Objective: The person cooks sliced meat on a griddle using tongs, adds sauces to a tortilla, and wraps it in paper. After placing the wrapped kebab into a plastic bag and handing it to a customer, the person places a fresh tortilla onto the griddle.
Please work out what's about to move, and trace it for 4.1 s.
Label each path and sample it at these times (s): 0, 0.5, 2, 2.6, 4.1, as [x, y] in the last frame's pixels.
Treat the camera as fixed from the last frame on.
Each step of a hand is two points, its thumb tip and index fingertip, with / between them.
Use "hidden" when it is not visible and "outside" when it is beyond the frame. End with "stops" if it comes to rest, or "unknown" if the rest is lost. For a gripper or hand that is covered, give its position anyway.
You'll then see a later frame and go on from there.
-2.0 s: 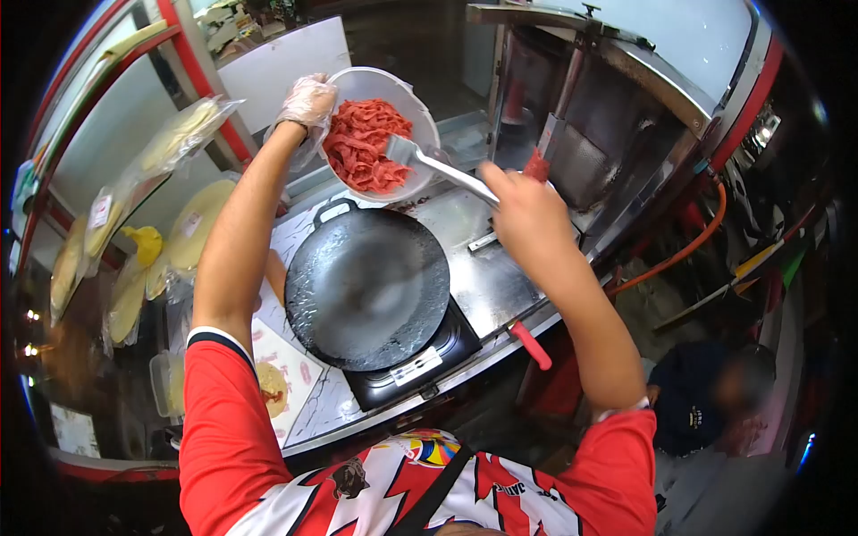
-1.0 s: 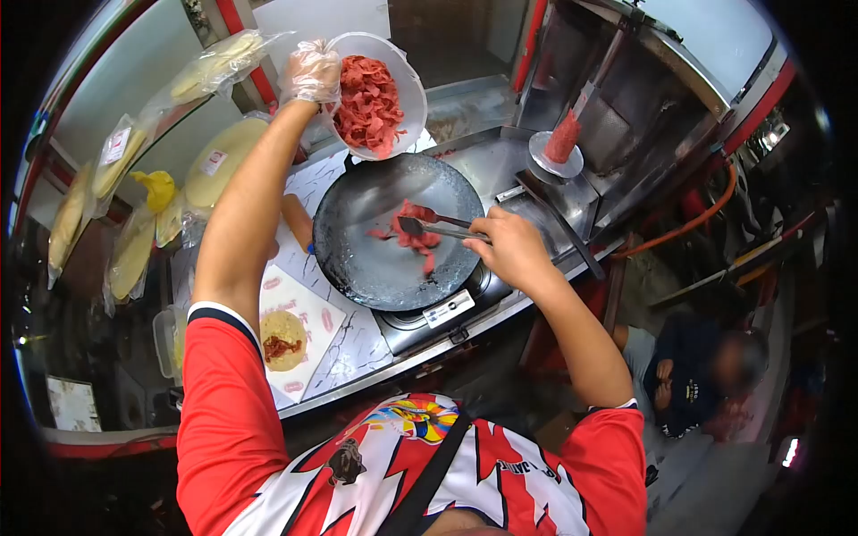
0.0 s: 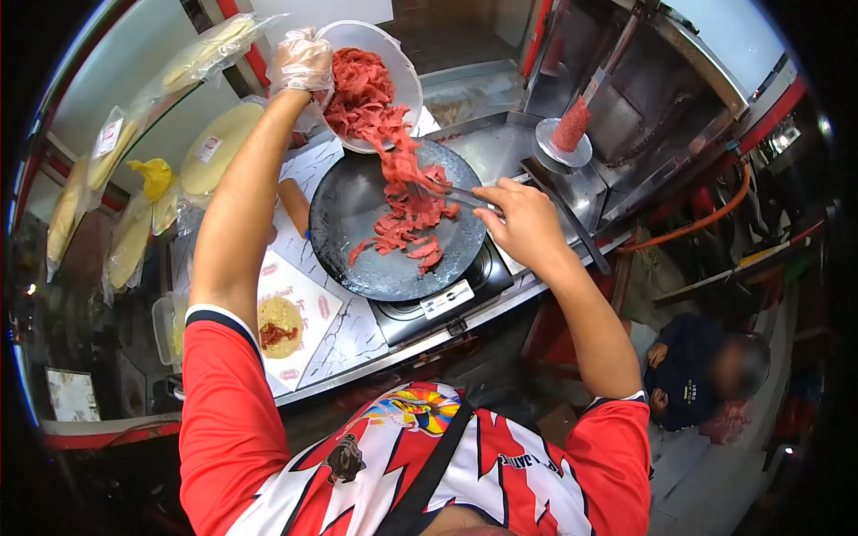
clear plastic tub of sliced meat: [366, 87] [357, 67] [367, 82] [426, 78] [378, 83]
metal tongs: [460, 196] [484, 217] [502, 86] [450, 209] [436, 142]
left hand: [317, 42]/[314, 38] [302, 28]/[291, 29] [321, 43]/[312, 40] [386, 56]/[376, 66] [343, 31]/[322, 27]
right hand: [480, 213]/[481, 195] [509, 233]/[511, 210] [534, 113]/[541, 89] [478, 231]/[476, 212] [456, 156]/[458, 144]

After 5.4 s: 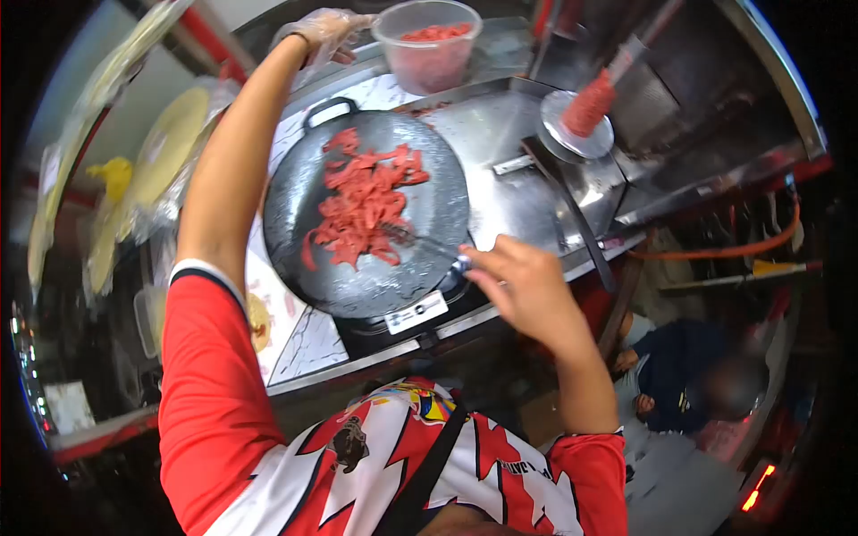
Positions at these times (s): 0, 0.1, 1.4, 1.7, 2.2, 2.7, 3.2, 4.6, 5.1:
metal tongs: [432, 247] [426, 222] [399, 443] [364, 386] [389, 295] [429, 254] [418, 308] [389, 248] [394, 233]
portion of sliced red meat: [363, 201] [355, 206] [333, 215] [333, 215] [337, 215] [362, 202] [372, 226] [323, 223] [296, 223]
yellow bag of margarine: [114, 177] [114, 177] [99, 183] [88, 258] [167, 369] [248, 354] [272, 333] [180, 335] [86, 266]
left hand: [376, 17]/[358, 25] [297, 32]/[305, 36] [114, 159]/[117, 155] [78, 230]/[93, 227] [159, 331]/[166, 332] [272, 317]/[261, 318] [303, 302]/[285, 293] [165, 290]/[180, 287] [68, 256]/[83, 237]
right hand: [475, 278]/[468, 254] [463, 251]/[457, 226] [406, 486]/[428, 471] [376, 421]/[389, 399] [406, 320]/[410, 287] [466, 281]/[467, 252] [448, 352]/[456, 321] [406, 273]/[405, 249] [416, 252]/[415, 224]

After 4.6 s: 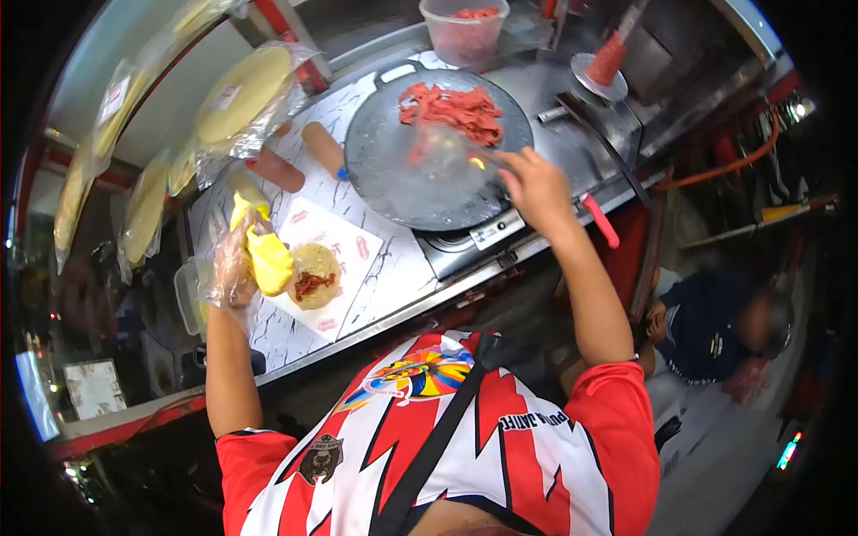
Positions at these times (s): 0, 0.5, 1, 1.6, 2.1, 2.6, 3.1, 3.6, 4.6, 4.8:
metal tongs: [485, 157] [493, 139] [498, 153] [477, 177] [479, 100] [470, 152] [480, 132] [484, 135] [490, 166] [501, 119]
portion of sliced red meat: [452, 115] [421, 125] [428, 125] [430, 128] [432, 134] [422, 127] [413, 144] [430, 131] stops
yellow bag of margarine: [265, 255] [145, 203] [199, 95] [191, 117] stops
left hand: [248, 212]/[261, 214] [113, 203]/[133, 185] [205, 109]/[202, 98] [223, 298]/[223, 288] [319, 377]/[323, 371] [337, 411]/[340, 414] [322, 390]/[329, 395] [344, 403]/[347, 410] [367, 398]/[368, 402] [359, 396]/[361, 399]
right hand: [501, 177]/[499, 157] [514, 151]/[511, 130] [510, 166]/[513, 149] [511, 199]/[509, 180] [497, 113]/[492, 94] [497, 169]/[501, 155] [501, 145]/[508, 126] [508, 146]/[513, 132] [523, 179]/[519, 158] [525, 133]/[528, 116]

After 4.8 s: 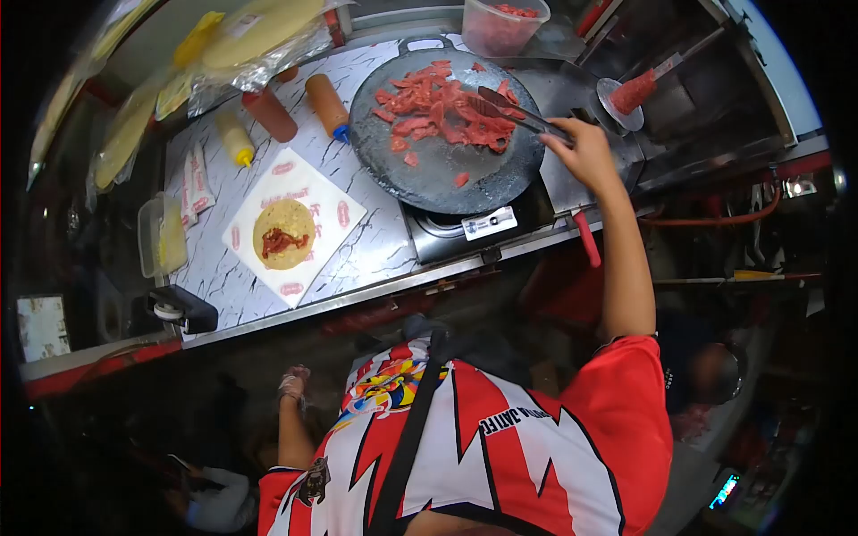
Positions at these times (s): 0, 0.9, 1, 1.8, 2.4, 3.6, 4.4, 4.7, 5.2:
metal tongs: [523, 117] [592, 149] [588, 178] hidden hidden hidden hidden hidden [560, 187]
left hand: [307, 369]/[308, 371] [283, 391]/[287, 395] [279, 389]/[282, 394] [332, 415]/[339, 409] [350, 416]/[359, 416] [351, 410]/[354, 409] [350, 407]/[353, 406] [323, 411]/[330, 401] [306, 391]/[306, 394]
right hand: [544, 136]/[550, 121] [600, 173]/[612, 166] [592, 188]/[607, 185] [505, 263]/[508, 252] [502, 261]/[509, 262] [493, 260]/[502, 262] [495, 259]/[504, 261] [503, 273]/[505, 264] [291, 241]/[282, 223]

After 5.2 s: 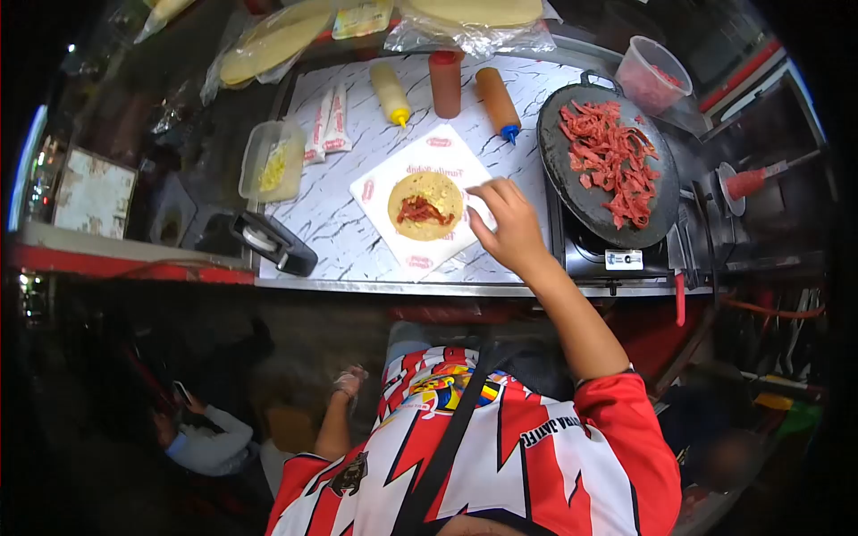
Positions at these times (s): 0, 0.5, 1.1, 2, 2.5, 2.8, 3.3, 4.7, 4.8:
red sauce squeeze bottle: [445, 84] [447, 82] [442, 129] [456, 155] [437, 137] [408, 148] [458, 148] [445, 78] [442, 78]
left hand: [362, 368]/[359, 370] [313, 345]/[315, 349] [324, 334]/[326, 334] [326, 347]/[330, 345] [322, 360]/[326, 355] [321, 360]/[324, 356] [326, 358]/[327, 355] [305, 339]/[307, 347] [308, 334]/[308, 341]
right hand: [473, 213]/[472, 192] [431, 103]/[456, 83] [445, 119]/[464, 95] [466, 154]/[490, 121] [442, 137]/[473, 107] [413, 151]/[440, 119] [461, 155]/[488, 124] [456, 84]/[451, 91] [408, 91]/[435, 89]

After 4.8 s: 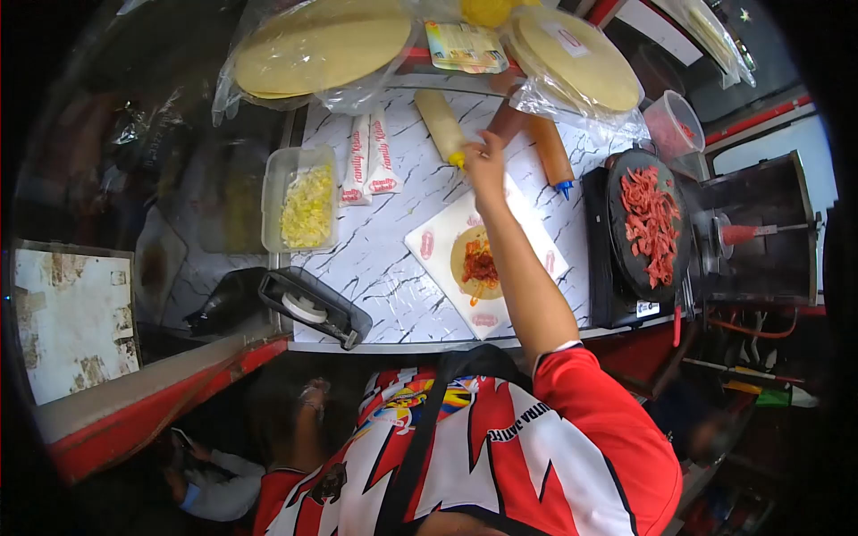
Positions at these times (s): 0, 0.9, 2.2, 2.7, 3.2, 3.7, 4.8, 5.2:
metal tongs: [686, 294] [686, 294] [686, 294] [686, 294] [686, 294] [688, 280] [677, 240] [673, 216]
mayonnaise squeeze bottle with yellow cap: [441, 126] [578, 245] [562, 238] [471, 180] [430, 141] stops
left hand: [323, 374]/[323, 379] [344, 373]/[344, 374] [329, 384]/[329, 385] [333, 367]/[332, 370] [394, 380]/[398, 379] [433, 256]/[435, 260] [443, 256]/[439, 253] [442, 270]/[454, 258]
right hand: [473, 131]/[493, 129] [573, 249]/[588, 227] [552, 243]/[570, 212] [457, 219]/[486, 174] [628, 249]/[632, 237] [687, 296]/[693, 288] [682, 263]/[685, 251] [676, 238]/[680, 223]

